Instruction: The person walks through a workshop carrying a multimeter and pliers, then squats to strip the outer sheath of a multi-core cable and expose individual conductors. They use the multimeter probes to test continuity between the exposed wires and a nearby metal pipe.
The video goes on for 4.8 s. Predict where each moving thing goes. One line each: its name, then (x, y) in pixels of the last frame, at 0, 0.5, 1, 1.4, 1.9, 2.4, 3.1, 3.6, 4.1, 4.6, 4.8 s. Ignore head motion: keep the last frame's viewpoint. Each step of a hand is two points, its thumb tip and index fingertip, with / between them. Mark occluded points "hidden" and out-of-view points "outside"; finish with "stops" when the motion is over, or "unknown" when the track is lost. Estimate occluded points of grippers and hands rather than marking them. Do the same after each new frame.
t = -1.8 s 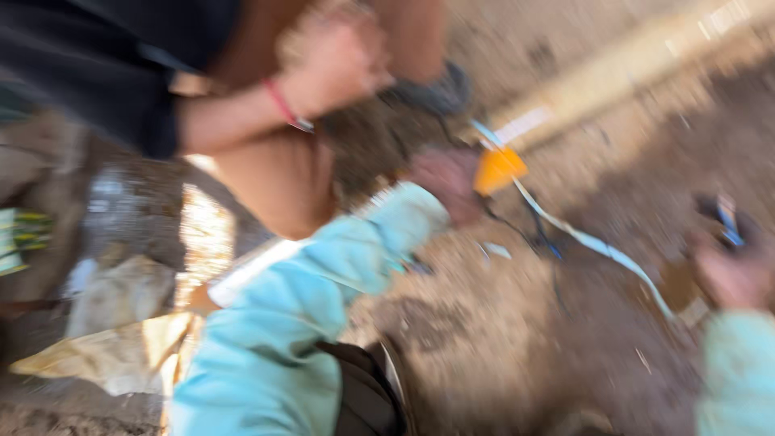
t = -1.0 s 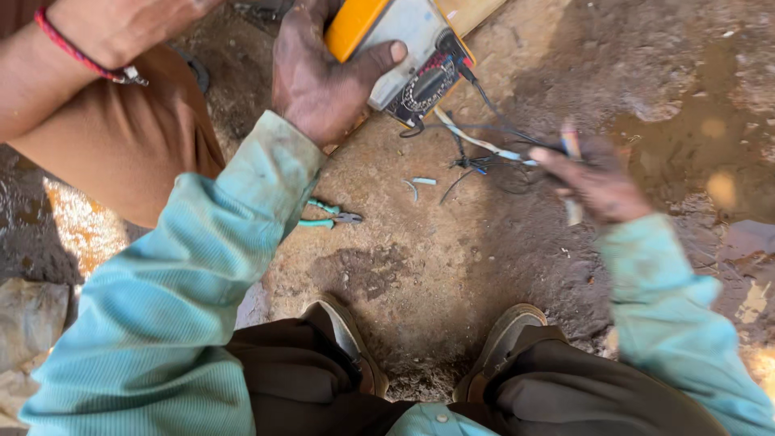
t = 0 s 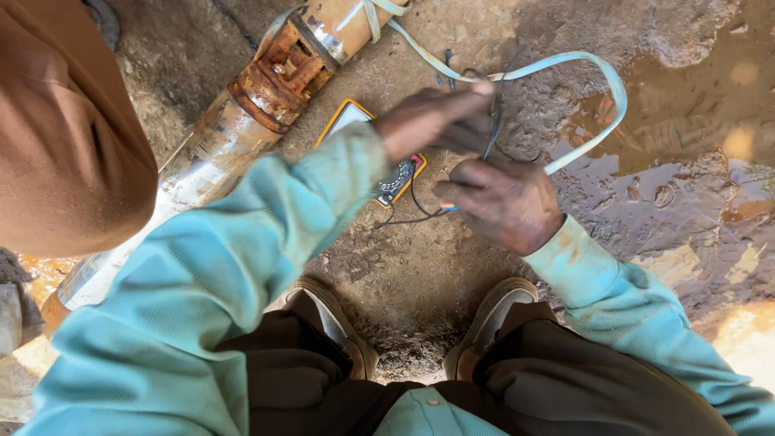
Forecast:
light blue multi-core cable: (605, 70) (494, 110) (516, 151) (484, 130) (485, 135) (486, 136) (477, 127) (471, 124) (474, 126) stops
black test lead: (490, 139) (400, 66) (474, 183) (526, 105) (463, 98) (473, 128) (448, 107) (452, 120) (461, 134) (453, 143) (452, 144)
black test lead: (412, 218) (366, 213) (370, 211) (437, 203) (434, 202) (490, 157) (406, 211) (400, 218) (481, 154) stops
left hand: (481, 103)/(475, 124) (418, 113)/(422, 115) (361, 242)/(359, 238) (455, 121)/(450, 121) (474, 146)/(480, 133) (484, 176)/(482, 164) (456, 143)/(460, 136) (464, 161)/(468, 147) (468, 173)/(478, 158) (490, 171)/(474, 174) (486, 163)/(473, 172)
right hand: (468, 204)/(443, 190) (502, 150)/(486, 146) (637, 77)/(588, 83) (502, 149)/(476, 153) (510, 162)/(503, 130) (514, 156)/(513, 156) (521, 152)/(508, 144) (503, 158)/(491, 142) (504, 156)/(497, 149) (493, 162)/(487, 155) (496, 159)/(486, 156)

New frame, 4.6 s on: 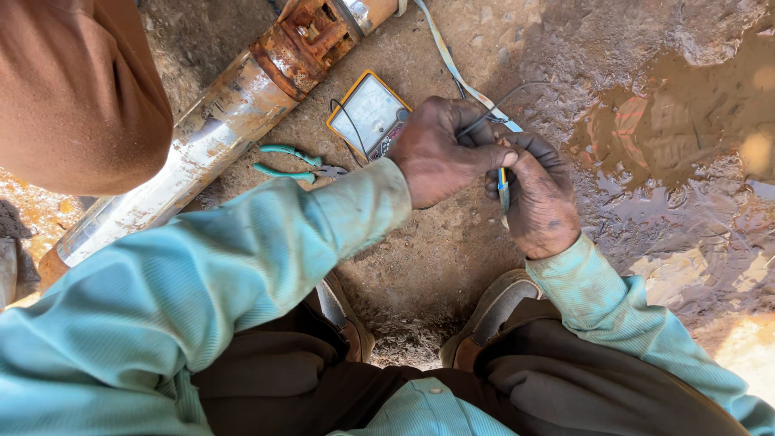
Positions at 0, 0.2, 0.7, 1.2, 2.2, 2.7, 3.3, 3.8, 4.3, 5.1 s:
light blue multi-core cable: (494, 110) (499, 113) (501, 115) (502, 116) (512, 127) (506, 124) (511, 128) (513, 129) (518, 139) (513, 131)
black test lead: (475, 124) (472, 127) (359, 134) (462, 112) (347, 158) (328, 184) (327, 188) (326, 190) (320, 195) (324, 201)
black test lead: (498, 143) (497, 145) (494, 148) (448, 195) (444, 202) (366, 171) (369, 183) (367, 183) (432, 224) (374, 190)
left hand: (511, 153)/(494, 157) (505, 148)/(491, 157) (485, 177)/(478, 185) (441, 132)/(452, 139) (451, 165)/(465, 166) (466, 194)/(456, 196) (450, 237)/(436, 232) (448, 228)/(437, 226) (424, 241)/(428, 221) (445, 234)/(430, 236)
right hand: (513, 148)/(507, 142) (516, 146)/(505, 143) (519, 141)/(511, 142) (498, 147)/(495, 152) (481, 164)/(474, 166) (469, 183)/(465, 181) (457, 210)/(451, 214) (455, 205)/(451, 209) (455, 196)/(455, 197) (457, 198)/(457, 199)

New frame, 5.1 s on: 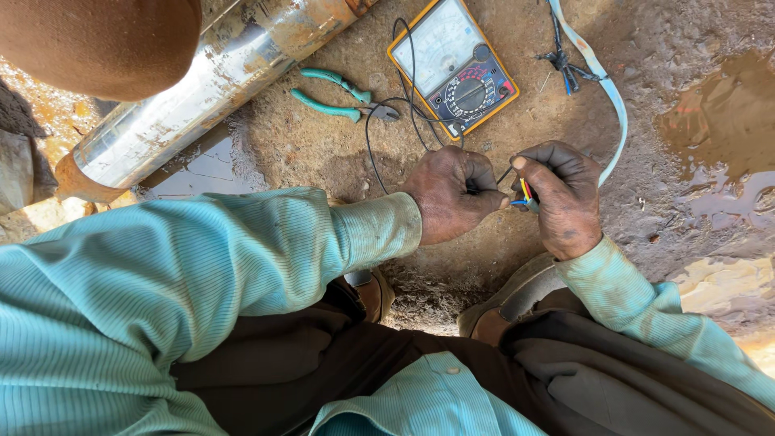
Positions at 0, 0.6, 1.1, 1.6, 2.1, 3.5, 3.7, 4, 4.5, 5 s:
black test lead: (368, 145) (368, 95) (307, 140) (315, 129) (316, 123) (326, 114) (415, 65) (372, 106) stops
black test lead: (424, 139) (461, 184) (447, 174) (450, 179) (448, 176) (447, 174) (443, 175) (503, 175) (503, 168) (507, 164)
left hand: (501, 203)/(483, 203) (421, 140)/(426, 140) (258, 60)/(250, 51) (244, 44)/(249, 32) (244, 43)/(247, 34) (270, 37)/(278, 27) (397, 112)/(407, 107) (503, 184)/(507, 179) (493, 178)/(486, 183) (493, 173)/(485, 177)

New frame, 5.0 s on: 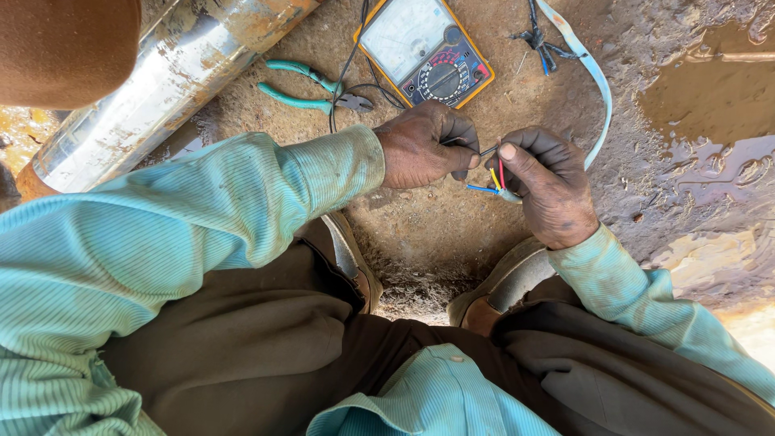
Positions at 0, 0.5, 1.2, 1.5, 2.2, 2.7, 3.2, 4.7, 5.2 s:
light blue multi-core cable: (598, 75) (601, 81) (613, 82) (610, 80) (609, 80) (608, 83) (607, 83) (597, 70) (603, 77)
black test lead: (334, 103) (334, 103) (334, 103) (334, 103) (334, 103) (334, 103) (334, 103) (301, 128) (302, 128)
black test lead: (487, 151) (475, 152) (468, 158) (471, 159) (476, 147) (469, 144) (459, 136) stops
left hand: (473, 162)/(466, 167) (465, 145)/(460, 142) (466, 167)/(466, 160) (458, 164)/(462, 158) (462, 155)/(465, 144) (458, 157)/(461, 141) (460, 151)/(461, 100) (205, 44)/(204, 42) (197, 54)/(195, 52)
right hand: (508, 151)/(503, 149) (485, 167)/(484, 170) (491, 158)/(484, 160) (498, 155)/(490, 153) (504, 158)/(497, 145) (507, 155)/(506, 139) stops

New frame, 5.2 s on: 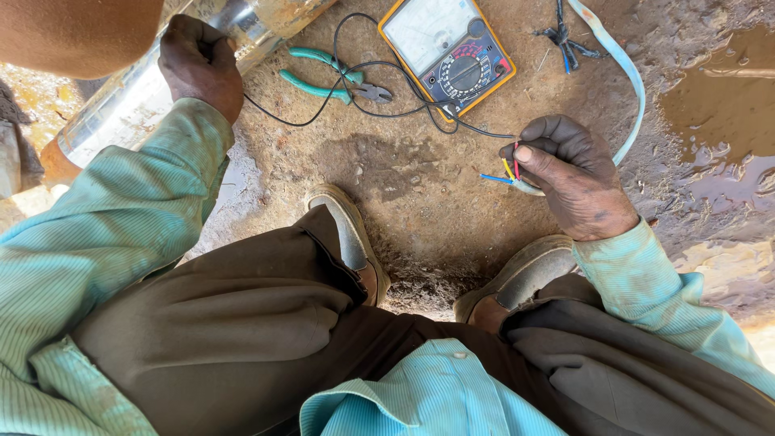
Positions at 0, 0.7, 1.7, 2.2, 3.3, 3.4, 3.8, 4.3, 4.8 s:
light blue multi-core cable: (633, 75) (618, 61) (631, 71) (631, 69) (624, 58) (625, 58) (625, 54) (628, 58) (629, 63)
black test lead: (317, 114) (304, 112) (313, 117) (318, 112) (312, 99) (312, 99) (325, 97) (337, 82) (320, 119)
left hand: (216, 34)/(215, 31) (194, 34)/(191, 26) (212, 42)/(216, 41) (230, 33)/(240, 29) (212, 16)/(208, 12) (213, 18)/(209, 13) (330, 26)/outside outside (275, 73)/(269, 68)

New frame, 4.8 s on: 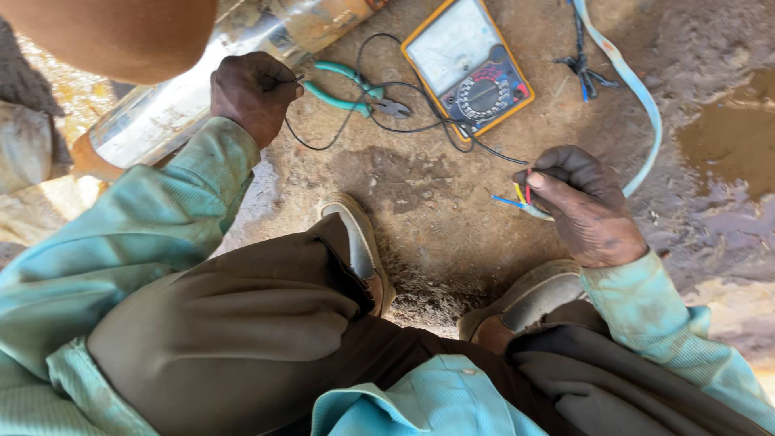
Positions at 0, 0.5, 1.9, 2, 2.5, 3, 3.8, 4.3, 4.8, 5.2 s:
light blue multi-core cable: (645, 99) (635, 86) (646, 95) (640, 90) (640, 86) (641, 90) (643, 89) (642, 82) stops
black test lead: (339, 133) (332, 129) (387, 131) (391, 131) (339, 129) (338, 129) (345, 125) (376, 108) (378, 98) (380, 103)
left hand: (299, 87)/(293, 82) (249, 53)/(258, 52) unknown
right hand: (539, 179)/(540, 166) (549, 176)/(549, 162) (545, 181)/(546, 168) (547, 180)/(548, 167) (554, 177)/(554, 165) (553, 177)/(553, 164) (546, 177)/(546, 165) (548, 177)/(549, 164) (544, 180)/(545, 168) (540, 179)/(541, 168)

